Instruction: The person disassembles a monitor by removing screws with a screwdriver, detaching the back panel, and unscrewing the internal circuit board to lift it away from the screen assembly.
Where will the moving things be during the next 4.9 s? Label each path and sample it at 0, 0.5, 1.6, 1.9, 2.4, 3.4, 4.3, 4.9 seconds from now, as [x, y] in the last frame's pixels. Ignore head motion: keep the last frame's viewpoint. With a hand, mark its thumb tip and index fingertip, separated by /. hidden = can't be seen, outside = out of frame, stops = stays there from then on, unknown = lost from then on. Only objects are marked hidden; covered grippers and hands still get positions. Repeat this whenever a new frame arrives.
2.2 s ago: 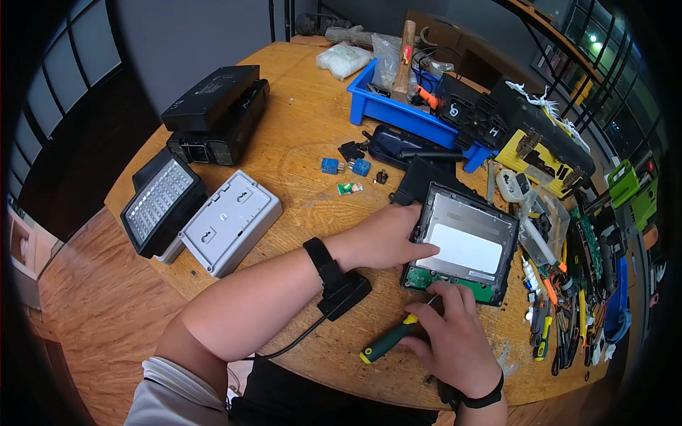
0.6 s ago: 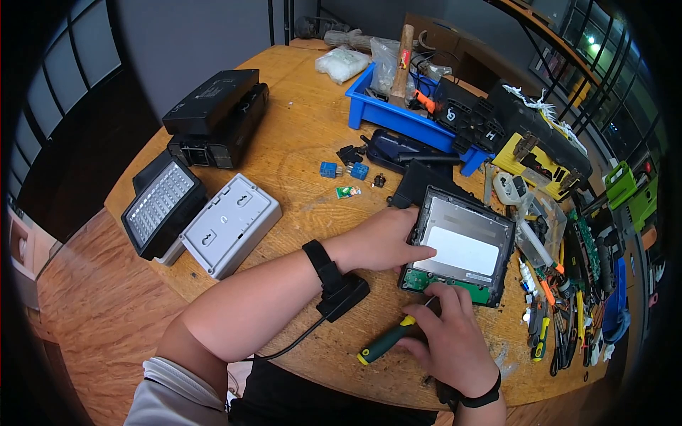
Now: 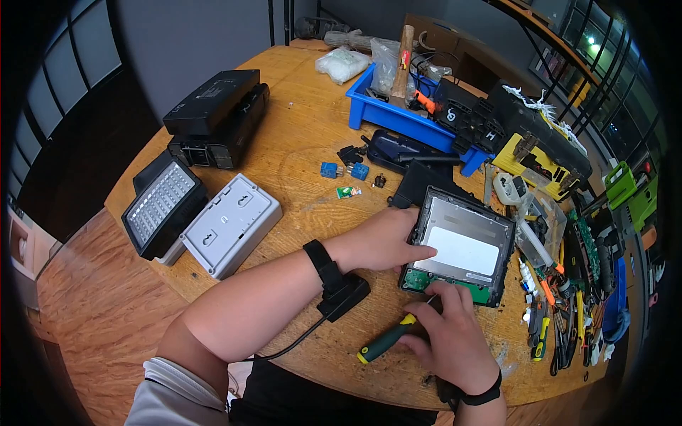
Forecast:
opened monitor with silver panel and green circuit board: [458, 247] [457, 246] [461, 242] [449, 222] [430, 190] [435, 198] [447, 222] [450, 226]
dark green and yellow screwdriver: [400, 327] [399, 327] [403, 336] [426, 344] [508, 275] [515, 258] [511, 268] [522, 293]
left hand: [432, 253]/[428, 229] [432, 252]/[431, 222] [435, 240]/[432, 228] [425, 207]/[429, 198] [394, 169]/[403, 162] [391, 168]/[400, 168] [410, 191]/[419, 188] [412, 195]/[420, 192]
right hand: [405, 342]/[412, 310] [405, 340]/[412, 309] [419, 328]/[420, 308] [442, 310]/[444, 304] [489, 276]/[492, 276] [497, 278]/[506, 277] [505, 268]/[510, 269] [492, 264]/[497, 267]

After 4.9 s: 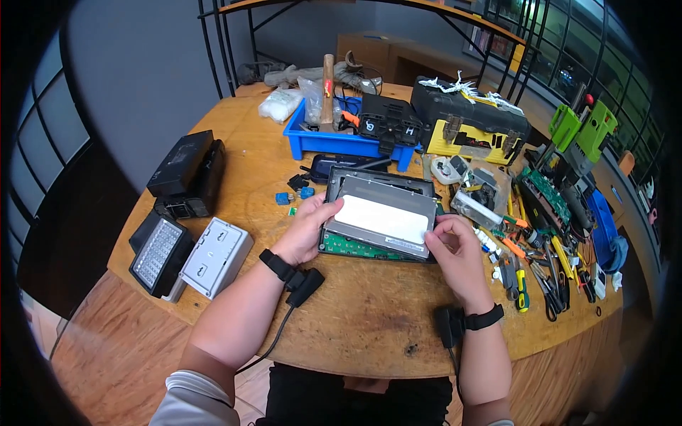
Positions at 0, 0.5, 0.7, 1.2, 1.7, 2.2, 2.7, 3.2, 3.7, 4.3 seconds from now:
opened monitor with silver panel and green circuit board: [379, 215] [390, 227] [390, 230] [392, 233] [391, 233] [388, 237] [386, 243] [387, 244] stops
left hand: [342, 200]/[352, 196] [358, 216]/[365, 210] [359, 220]/[366, 213] [355, 217]/[361, 220] [357, 222]/[362, 219] [361, 224]/[360, 203] [361, 229]/[361, 208] [360, 228]/[359, 206] [360, 229]/[360, 208] [356, 222]/[361, 209]
right hand: [426, 235]/[434, 236] [435, 232]/[442, 236] [433, 237]/[446, 236] [430, 236]/[454, 220] [432, 233]/[446, 218] [427, 239]/[444, 226] [440, 390]/[456, 386] outside [441, 345]/[454, 359] [442, 368]/[477, 387]

